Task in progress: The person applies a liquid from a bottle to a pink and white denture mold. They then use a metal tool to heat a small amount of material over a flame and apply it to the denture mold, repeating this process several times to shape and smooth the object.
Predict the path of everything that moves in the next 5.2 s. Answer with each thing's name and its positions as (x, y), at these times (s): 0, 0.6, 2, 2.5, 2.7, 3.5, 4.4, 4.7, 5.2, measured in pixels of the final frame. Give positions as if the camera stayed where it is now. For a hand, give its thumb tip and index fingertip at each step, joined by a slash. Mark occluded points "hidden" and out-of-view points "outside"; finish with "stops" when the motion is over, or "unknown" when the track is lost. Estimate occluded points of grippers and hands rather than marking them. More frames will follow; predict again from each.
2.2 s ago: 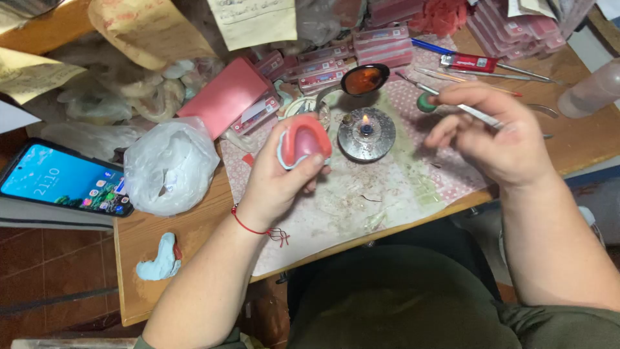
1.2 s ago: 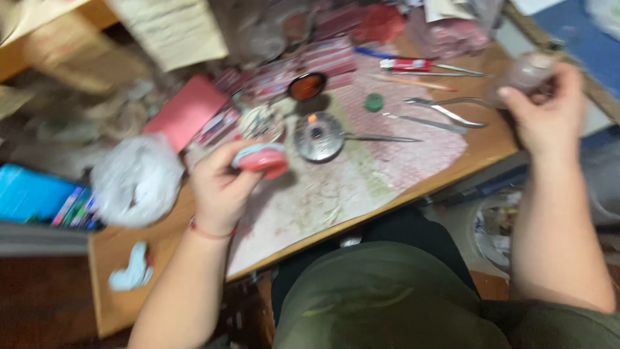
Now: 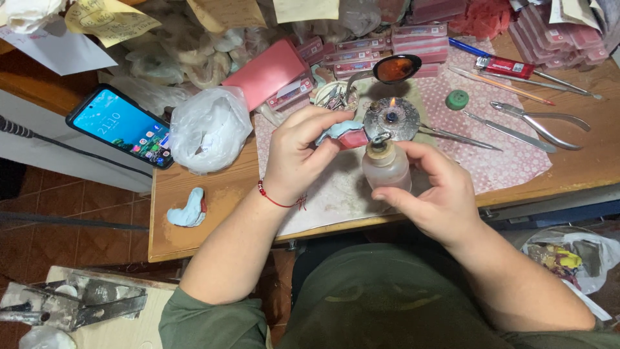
upper denture mold with pink wax palate: (343, 136) (315, 156) (258, 151) (266, 147) (266, 150) (274, 153) (271, 153) stops
translucent plastic bottle with nozzle: (386, 169) (366, 184) (299, 173) (295, 173) (290, 168) (271, 175) (284, 172) (283, 176) (289, 180)
left hand: (334, 138)/(349, 116) (317, 151)/(318, 139) (278, 171)/(252, 139) (279, 173)/(250, 135) (279, 175)/(243, 134) (288, 177)/(252, 135) (284, 175)/(245, 138) stops
right hand: (377, 195)/(394, 147) (361, 207)/(378, 158) (307, 185)/(325, 147) (305, 185)/(322, 151) (300, 180)/(316, 147) (288, 194)/(300, 158) (298, 196)/(309, 153) (294, 201)/(303, 160) (300, 202)/(308, 162)

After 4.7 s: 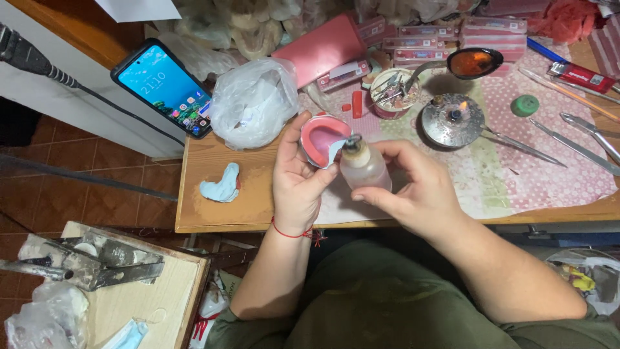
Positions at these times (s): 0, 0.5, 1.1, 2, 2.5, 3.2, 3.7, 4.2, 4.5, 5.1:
upper denture mold with pink wax palate: (325, 141) (325, 139) (327, 140) (350, 147) (348, 145) (238, 180) (129, 230) (144, 220) (157, 212) (119, 237)
lower denture mold with two red wax blocks: (222, 185) (222, 185) (222, 185) (222, 185) (222, 185) (222, 185) (212, 185) (314, 133) (360, 143) (361, 138)
translucent plastic bottle with nozzle: (364, 167) (371, 172) (383, 161) hidden hidden hidden hidden hidden hidden hidden
left hand: (339, 166)/(302, 116) (339, 166)/(301, 116) (341, 168)/(305, 120) (367, 174)/(330, 123) (362, 179)/(329, 122) (215, 191)/(220, 170) (105, 250)/(101, 226) (122, 237)/(124, 212) (134, 227)/(136, 202) (90, 260)/(90, 227)
right hand: (350, 193)/(368, 150) (356, 194)/(373, 153) (369, 173)/(391, 142) unknown

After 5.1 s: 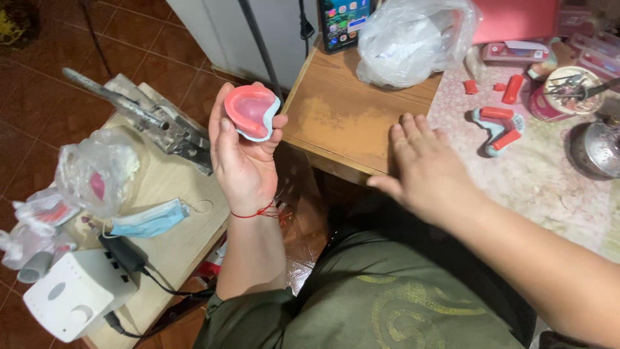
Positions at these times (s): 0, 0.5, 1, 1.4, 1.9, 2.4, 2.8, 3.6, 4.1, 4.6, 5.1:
upper denture mold with pink wax palate: (252, 111) (265, 96) (330, 102) (344, 104) (348, 104) (341, 104) (341, 104) (343, 104) (343, 104) (343, 105) (347, 102)
left hand: (227, 120)/(227, 89) (247, 101)/(249, 65) (322, 102)/(340, 85) (341, 114)/(352, 106) (334, 110)/(356, 97) (308, 117)/(337, 110) (308, 115)/(337, 111) (308, 117)/(337, 108) (309, 118)/(337, 109) (307, 118)/(337, 110) (311, 121)/(344, 107)
right hand: (371, 177)/(398, 123) (293, 228)/(291, 207) (388, 93)/(383, 91) (390, 96)/(383, 89) (386, 106)/(372, 94) (376, 119)/(347, 110) (377, 119)/(346, 112) (381, 107)/(352, 96) (381, 108)/(351, 106) (380, 112)/(352, 103) (380, 111)/(357, 102)

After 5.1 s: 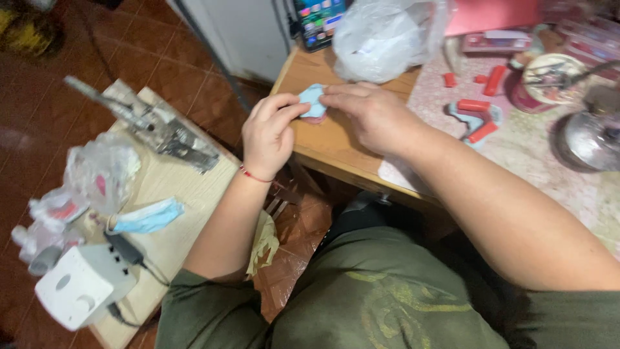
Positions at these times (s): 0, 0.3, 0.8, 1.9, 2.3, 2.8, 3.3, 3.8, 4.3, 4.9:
upper denture mold with pink wax palate: (312, 102) (327, 102) stops
lower denture mold with two red wax blocks: (475, 119) (475, 119) (443, 126) (468, 166) (472, 152) (531, 95) (511, 121) (510, 120) (511, 119) (506, 106)
left hand: (281, 121)/(309, 107) (333, 141)/(336, 112) (490, 159)/(463, 82) (502, 181)/(556, 121) (523, 178)/(540, 98) (609, 89)/outside (578, 114)/(606, 72) (565, 124)/(607, 74) (567, 123)/(608, 74) (561, 83)/(569, 57)
right hand: (345, 110)/(321, 102) (410, 146)/(387, 114) outside (541, 173)/(580, 173) (569, 170)/(582, 147) outside outside outside outside outside

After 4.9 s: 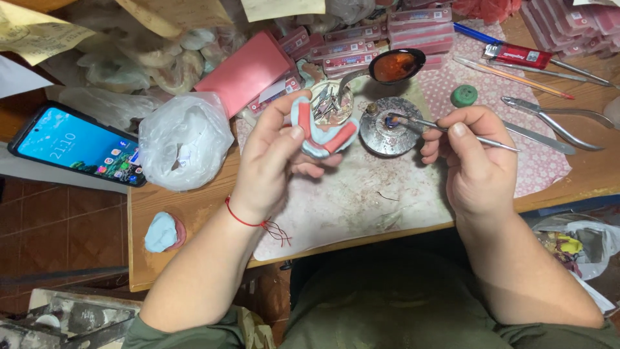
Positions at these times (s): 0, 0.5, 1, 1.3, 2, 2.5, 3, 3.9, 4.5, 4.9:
lower denture mold with two red wax blocks: (324, 130) (307, 116) (311, 117) (314, 131) (319, 128) (320, 126) (325, 130) (325, 132) (329, 137) (336, 143)
metal wax spatula: (451, 132) (453, 132) (451, 131) (450, 132) (448, 133) (451, 133) (452, 134) (452, 134) (444, 148) (408, 177)
left hand: (303, 131)/(305, 99) (273, 104)/(289, 82) (318, 138)/(296, 78) (321, 151)/(315, 102) (313, 131)/(307, 92) (322, 144)/(307, 96) (328, 147)/(315, 100) (330, 149)/(316, 102) (335, 155)/(321, 107) (341, 165)/(332, 118)
right hand: (453, 126)/(446, 124) (453, 125)/(448, 123) (452, 125)/(447, 124) (452, 125)/(448, 123) (450, 128)/(445, 125) (451, 127)/(446, 126) (451, 127)/(447, 125) (451, 128)/(447, 126) (445, 146)/(431, 138) (411, 180)/(395, 167)

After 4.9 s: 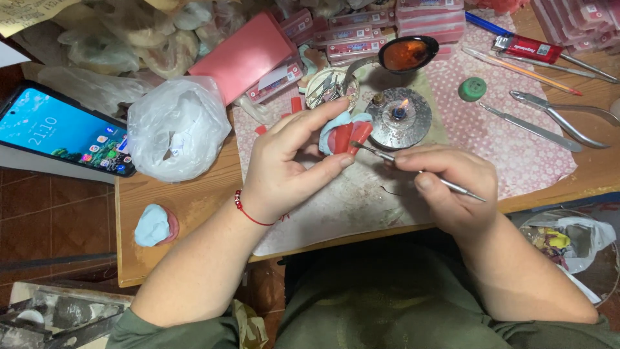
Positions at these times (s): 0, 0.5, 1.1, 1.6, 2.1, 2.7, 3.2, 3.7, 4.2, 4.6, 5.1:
metal wax spatula: (418, 172) (418, 169) (426, 160) (425, 162) (421, 167) (415, 175) (413, 177) (412, 172) (421, 162) (479, 91) (482, 76)
left hand: (349, 157)/(342, 106) (350, 159)/(343, 108) (350, 160)/(345, 110) (350, 160)/(346, 111) (350, 159)/(344, 110) (348, 156)/(341, 105) (347, 154)/(340, 104) (349, 157)/(342, 103) (351, 158)/(344, 106) (346, 152)/(338, 100) (340, 145)/(334, 94)
right hand: (423, 174)/(404, 161) (423, 170)/(406, 159) (429, 163)/(411, 154) (429, 164)/(412, 154) (426, 172)/(408, 160) (420, 179)/(404, 167) (413, 181)/(399, 169) (416, 178)/(403, 163) (421, 169)/(406, 154) (480, 87)/(470, 83) (495, 64)/(476, 68)

